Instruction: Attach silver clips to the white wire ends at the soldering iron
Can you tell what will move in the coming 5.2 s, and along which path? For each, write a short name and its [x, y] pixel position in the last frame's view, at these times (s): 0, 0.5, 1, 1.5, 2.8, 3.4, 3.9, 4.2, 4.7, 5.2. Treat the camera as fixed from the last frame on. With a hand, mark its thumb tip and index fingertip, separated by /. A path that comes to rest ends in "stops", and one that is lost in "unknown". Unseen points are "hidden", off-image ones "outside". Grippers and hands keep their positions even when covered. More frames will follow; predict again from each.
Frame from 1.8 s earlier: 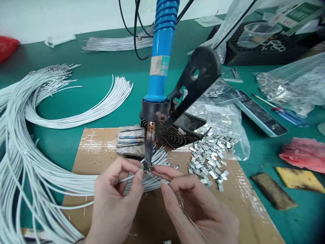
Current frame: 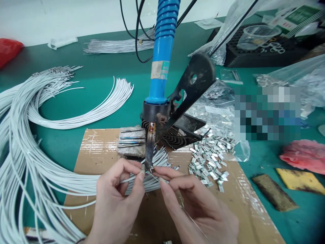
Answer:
white wire: [127, 180] [127, 180] [127, 180] [127, 180] [126, 186] [126, 209] [126, 214] [148, 230] [151, 222] [151, 222]
thin solder wire: [189, 217] [189, 216] [188, 215] [188, 217] [196, 221] [188, 231] [189, 236] [232, 213] [234, 202] outside
small silver clip: [149, 171] [149, 172] [149, 172] [149, 173] [148, 179] [150, 200] [151, 204] [168, 235] [166, 225] [166, 225]
left hand: [141, 171]/[141, 180] [142, 173]/[142, 181] [143, 174]/[142, 182] [140, 172]/[141, 181] [140, 177]/[139, 186] [147, 198]/[139, 203] [143, 201]/[140, 210] [142, 226]/[148, 232] [94, 201]/[101, 196] [164, 236]/outside
right hand: [161, 182]/[165, 196] [161, 181]/[164, 194] [160, 181]/[163, 193] [159, 180]/[161, 191] [167, 176]/[163, 180] [159, 189]/[157, 204] [158, 192]/[157, 207] [247, 195]/[196, 184] [244, 188]/[208, 183] [206, 189]/[203, 191]

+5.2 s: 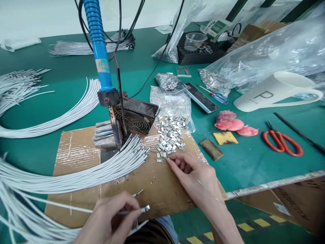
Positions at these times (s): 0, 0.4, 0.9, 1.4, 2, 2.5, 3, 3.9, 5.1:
white wire: [84, 209] [75, 209] [107, 201] [109, 202] [113, 201] [78, 208] [109, 199] [108, 195] [110, 192]
thin solder wire: [204, 187] [199, 199] [164, 193] [161, 192] [162, 196] [152, 203] [158, 201] [161, 194] [160, 193]
small silver clip: [167, 159] [164, 172] [131, 185] [131, 191] [133, 190] [129, 185] [128, 185] [128, 181] [132, 178]
left hand: [139, 200]/[139, 213] [129, 179]/[128, 188] [133, 184]/[126, 193] [135, 190]/[127, 201] [127, 189]/[131, 201] [126, 181]/[126, 194] [131, 181]/[123, 192] [130, 181]/[123, 187] [127, 182]/[124, 187]
right hand: [169, 159]/[169, 161] [163, 167]/[165, 173] [132, 181]/[129, 188] [130, 188]/[128, 192] [134, 190]/[132, 197] [133, 188]/[126, 195] [136, 188]/[122, 179] [132, 183]/[127, 182] [145, 170]/[134, 169]

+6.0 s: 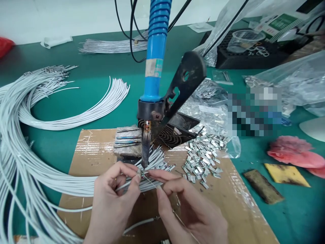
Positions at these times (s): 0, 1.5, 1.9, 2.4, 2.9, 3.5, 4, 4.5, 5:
thin solder wire: [178, 217] [183, 209] [184, 210] stops
left hand: [138, 175]/[136, 183] [137, 169]/[137, 176] stops
right hand: [159, 186]/[159, 202] [161, 178]/[164, 196] [158, 178]/[162, 196] [159, 178]/[163, 195] [157, 179]/[160, 195] [156, 181]/[160, 193] [156, 180]/[159, 192] stops

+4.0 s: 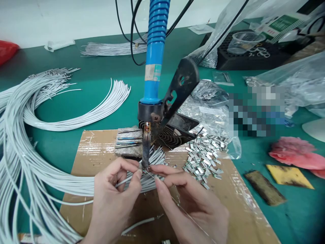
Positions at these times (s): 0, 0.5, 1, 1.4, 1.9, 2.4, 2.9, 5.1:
white wire: [123, 181] [122, 181] [123, 182] [123, 181] [123, 182] [122, 183] [123, 182] [132, 240]
thin solder wire: [183, 210] [183, 211] [184, 211] [184, 211] [182, 210] [183, 213] [181, 208] [271, 235]
small silver clip: [146, 171] [145, 170] [145, 170] [145, 170] [146, 171] [144, 171] [145, 171] [163, 232]
left hand: [136, 170]/[137, 177] [135, 170]/[136, 177] [136, 170]/[137, 177] [136, 170]/[137, 176] [139, 171]/[139, 178] [136, 173]/[137, 179] [137, 171]/[139, 178] [86, 205]/[92, 200]
right hand: [156, 180]/[159, 192] [157, 180]/[159, 191] [157, 179]/[159, 190] [157, 180]/[157, 191] [156, 179]/[157, 189] [156, 180]/[155, 191] [156, 179]/[155, 188] [229, 182]/[207, 184]

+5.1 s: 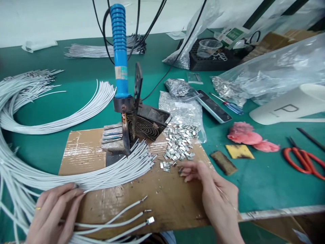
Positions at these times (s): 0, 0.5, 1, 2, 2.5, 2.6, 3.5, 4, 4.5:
white wire: [122, 224] [86, 211] [81, 211] [123, 199] [123, 201] [123, 200] [122, 192] [119, 193] [120, 194]
thin solder wire: [222, 194] [216, 207] [170, 201] [166, 199] [168, 203] [168, 202] [164, 195] [166, 194] [172, 199]
small silver clip: [173, 164] [177, 170] [139, 190] [141, 195] [140, 192] [140, 190] [137, 186] [137, 187] [147, 182]
left hand: [76, 201]/[82, 195] [146, 200]/[143, 214] [138, 187]/[136, 199] [142, 190]/[131, 202] [141, 191]/[132, 204] [138, 188]/[133, 202] [131, 186]/[132, 191] [138, 185]/[131, 191] [137, 187]/[131, 192]
right hand: [195, 160]/[182, 166] [179, 170]/[183, 176] [141, 187]/[136, 191] [141, 191]/[138, 199] [140, 192]/[141, 200] [138, 190]/[140, 199] [133, 186]/[133, 190] [138, 186]/[137, 189] [149, 184]/[142, 180]

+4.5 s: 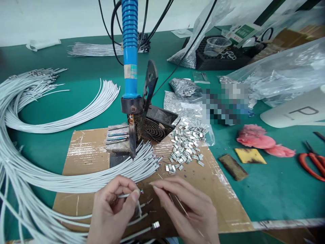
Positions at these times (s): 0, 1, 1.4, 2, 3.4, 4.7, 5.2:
white wire: [123, 196] [120, 194] [120, 195] [122, 196] [118, 176] [116, 169] [116, 169]
thin solder wire: [180, 205] [192, 197] [177, 201] [174, 199] [161, 197] [165, 188] [165, 188]
small silver clip: [153, 186] [161, 184] [147, 188] [141, 187] [136, 166] [135, 161] [135, 161]
left hand: [142, 190]/[136, 196] [139, 187]/[132, 191] [137, 186]/[133, 192] [138, 186]/[136, 194] [131, 167]/[130, 176] [128, 160]/[128, 167] [128, 160]/[128, 167]
right hand: [155, 188]/[148, 185] [160, 178]/[158, 180] [146, 182]/[144, 186] [143, 183]/[139, 182] [149, 178]/[151, 192] [148, 167]/[151, 183] [148, 168]/[150, 182]

